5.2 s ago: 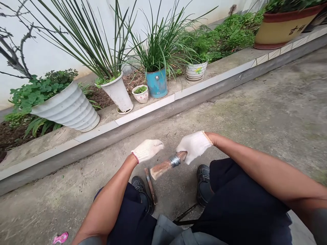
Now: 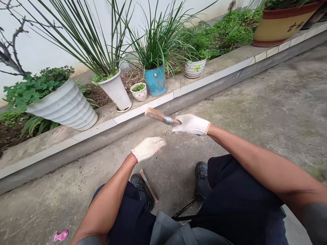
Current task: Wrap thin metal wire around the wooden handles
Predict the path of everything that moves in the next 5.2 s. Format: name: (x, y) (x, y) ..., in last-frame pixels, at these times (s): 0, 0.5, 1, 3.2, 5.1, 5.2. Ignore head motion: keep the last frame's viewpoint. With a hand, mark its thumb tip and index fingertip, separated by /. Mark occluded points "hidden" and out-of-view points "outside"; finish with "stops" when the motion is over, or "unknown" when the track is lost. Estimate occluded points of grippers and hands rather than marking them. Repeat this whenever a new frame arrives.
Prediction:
wooden handle with wire coil: (169, 120) (179, 143) (168, 128) (168, 126) hidden (171, 148)
thin metal wire: (166, 132) (169, 145) (166, 136) (165, 134) (165, 151) (166, 145)
right hand: (177, 135)/(178, 132) (181, 147)/(181, 143) (176, 139)/(178, 137) (176, 139)/(177, 134) unknown

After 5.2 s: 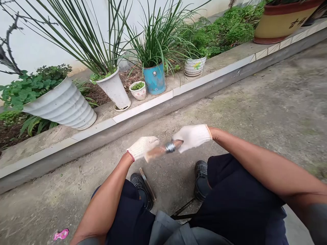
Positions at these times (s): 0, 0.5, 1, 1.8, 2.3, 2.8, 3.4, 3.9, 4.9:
wooden handle with wire coil: (170, 147) (178, 126) (171, 157) (173, 164) (169, 116) (173, 164) (172, 116) (165, 164) (174, 136)
thin metal wire: (165, 144) (168, 134) (166, 150) (166, 153) (164, 130) (166, 153) (166, 130) (159, 152) (164, 137)
right hand: (180, 150)/(182, 146) (187, 131)/(187, 130) (182, 158)/(182, 153) (187, 163)/(186, 158) (174, 126)/(178, 125) (188, 162)/(186, 158) (179, 124)/(181, 123) (174, 167)/(177, 160) (184, 140)/(180, 137)

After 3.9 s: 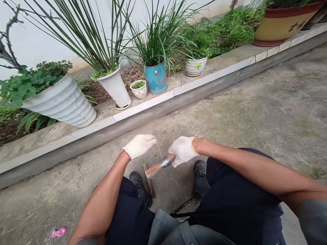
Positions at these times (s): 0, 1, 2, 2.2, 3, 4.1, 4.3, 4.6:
wooden handle with wire coil: (166, 163) (175, 135) (172, 117) (175, 128) (173, 119) (180, 125) (178, 149) (170, 156)
thin metal wire: (159, 150) (164, 136) (166, 130) (165, 135) (167, 133) (168, 134) (166, 146) (164, 150)
left hand: (156, 140)/(156, 145) (157, 140)/(156, 146) (163, 143)/(160, 150) (160, 140)/(159, 144) (165, 144)/(160, 152) (162, 142)/(160, 147) (159, 141)/(158, 145) (160, 144)/(158, 149)
right hand: (175, 166)/(178, 158) (185, 139)/(180, 136) (181, 123)/(178, 120) (185, 133)/(180, 131) (181, 125)/(180, 124) (187, 130)/(185, 128) (189, 150)/(186, 150) (181, 157)/(180, 153)

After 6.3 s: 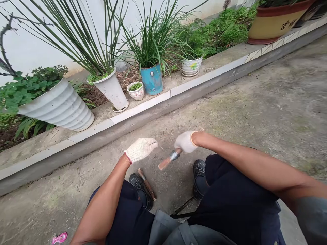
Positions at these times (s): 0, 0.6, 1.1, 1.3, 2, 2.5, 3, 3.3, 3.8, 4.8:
wooden handle with wire coil: (175, 154) (169, 118) (173, 165) (164, 139) (175, 163) (169, 115) (174, 149) (168, 163) (163, 127) (164, 126)
wooden handle with wire coil: (147, 184) (148, 183) (147, 184) (148, 184) (151, 182) (153, 181) (149, 184) stops
thin metal wire: (165, 150) (163, 131) (165, 155) (162, 142) (165, 153) (163, 129) (164, 146) (161, 152) (160, 135) (163, 135)
right hand: (186, 154)/(184, 152) (173, 130)/(174, 125) (186, 163)/(184, 159) (174, 146)/(174, 143) (188, 159)/(186, 157) (173, 123)/(176, 122) (185, 150)/(181, 150) (182, 162)/(179, 161) (171, 135)/(172, 133) (171, 137)/(172, 135)

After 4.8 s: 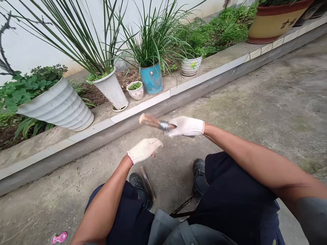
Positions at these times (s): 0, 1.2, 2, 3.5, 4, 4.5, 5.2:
wooden handle with wire coil: (164, 125) (168, 114) (168, 145) hidden (164, 129) (165, 124) (167, 118)
thin metal wire: (162, 135) (163, 128) (165, 144) (164, 141) (161, 137) (166, 142) (162, 131)
left hand: (162, 144)/(161, 150) (160, 144)/(159, 149) (160, 145)/(157, 150) (156, 140)/(156, 145) (159, 144)/(156, 150) stops
right hand: (171, 137)/(172, 135) (172, 123)/(175, 122) (177, 151)/(177, 146) unknown

